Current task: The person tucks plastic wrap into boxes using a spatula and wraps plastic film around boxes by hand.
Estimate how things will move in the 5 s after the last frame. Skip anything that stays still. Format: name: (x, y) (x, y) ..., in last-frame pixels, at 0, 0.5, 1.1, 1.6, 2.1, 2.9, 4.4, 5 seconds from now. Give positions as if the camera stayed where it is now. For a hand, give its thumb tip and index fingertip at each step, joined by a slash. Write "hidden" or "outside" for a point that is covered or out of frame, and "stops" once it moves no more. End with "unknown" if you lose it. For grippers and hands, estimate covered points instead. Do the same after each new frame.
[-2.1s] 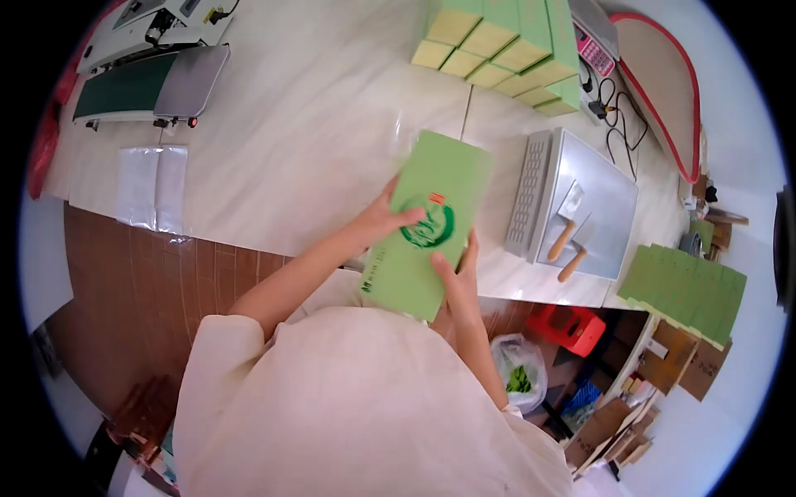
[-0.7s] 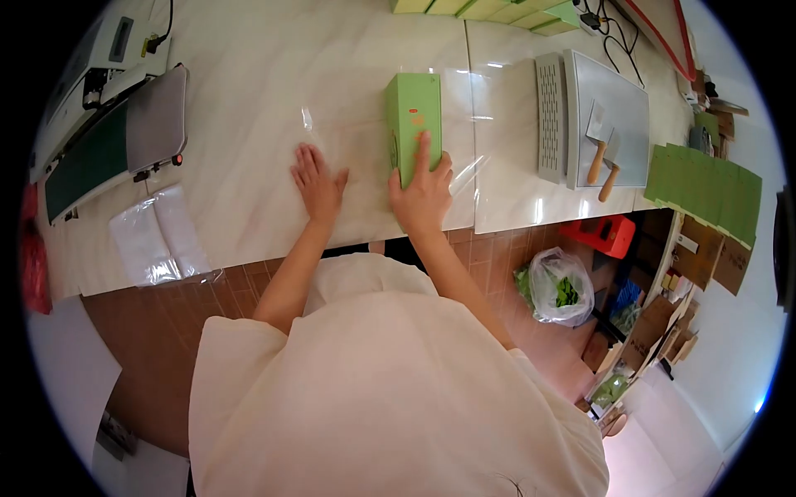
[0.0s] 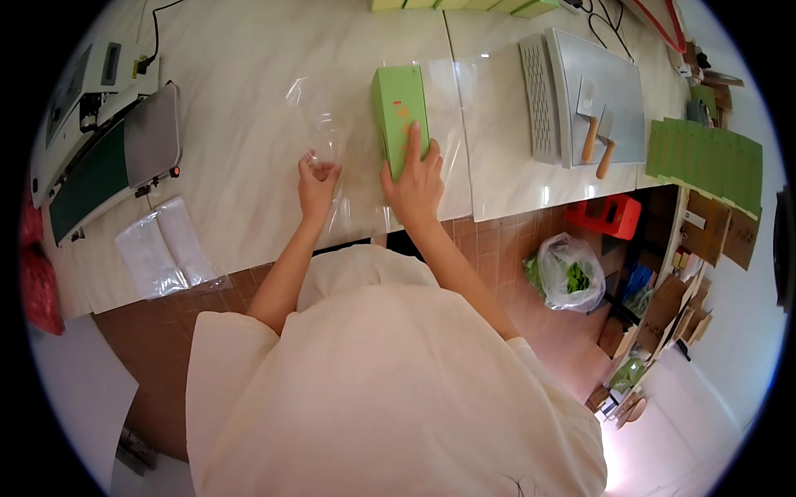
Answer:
long green box: (402, 128) (407, 133) (411, 141) (411, 141) (409, 136) (542, 86) (428, 169) (427, 151)
clear plastic film sheet: (354, 143) (359, 159) (397, 158) (424, 154) (435, 132) (430, 139) (441, 109) (455, 134)
left hand: (335, 166)/(312, 153) (331, 189)/(328, 192) (357, 147)/(336, 121) (395, 107)/(363, 73) (399, 115)/(364, 92) (374, 150)/(388, 148) (394, 114)/(393, 109) (396, 140)/(408, 122)
right hand: (389, 165)/(419, 123) (381, 177)/(408, 130) (388, 226)/(389, 222) (422, 219)/(429, 222) (393, 167)/(418, 129) (543, 129)/(584, 87) (446, 186)/(416, 175) (441, 163)/(410, 143)

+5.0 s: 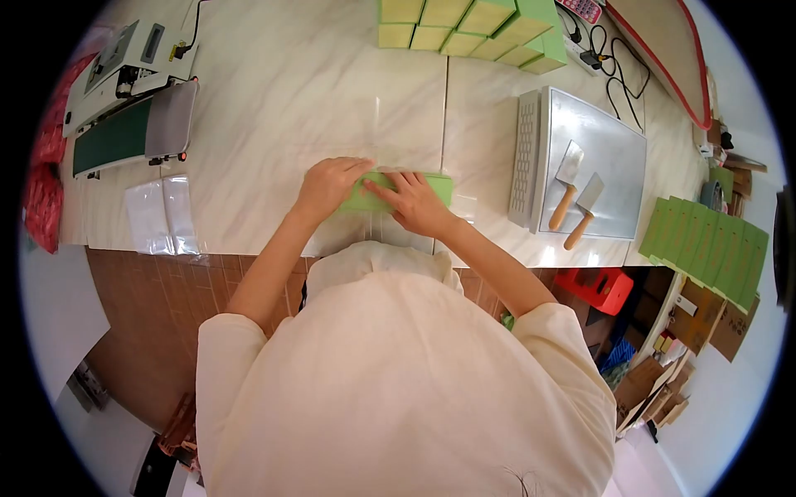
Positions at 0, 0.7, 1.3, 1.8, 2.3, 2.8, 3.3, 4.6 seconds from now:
clear plastic film sheet: (383, 184) (380, 189) (387, 190) (384, 194) (379, 190) (381, 193) (380, 195) (403, 192)
left hand: (355, 178)/(369, 163) (360, 199)/(368, 176) unknown
right hand: (397, 206)/(367, 183) (393, 209)/(381, 176) (472, 184)/(471, 184) (403, 211)/(395, 180) (407, 206)/(390, 182) (412, 212)/(390, 189) (413, 212)/(388, 190) (483, 202)/(491, 195)

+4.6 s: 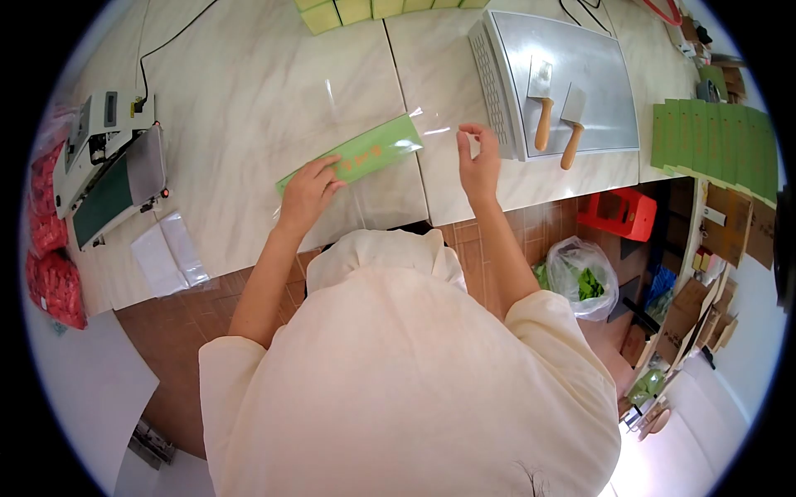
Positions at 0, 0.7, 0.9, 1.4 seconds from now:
clear plastic film sheet: (367, 155) (352, 167) stops
right hand: (451, 140)/(457, 130) (413, 121)/(417, 126) (414, 120)/(417, 123) (387, 157)/(388, 121)

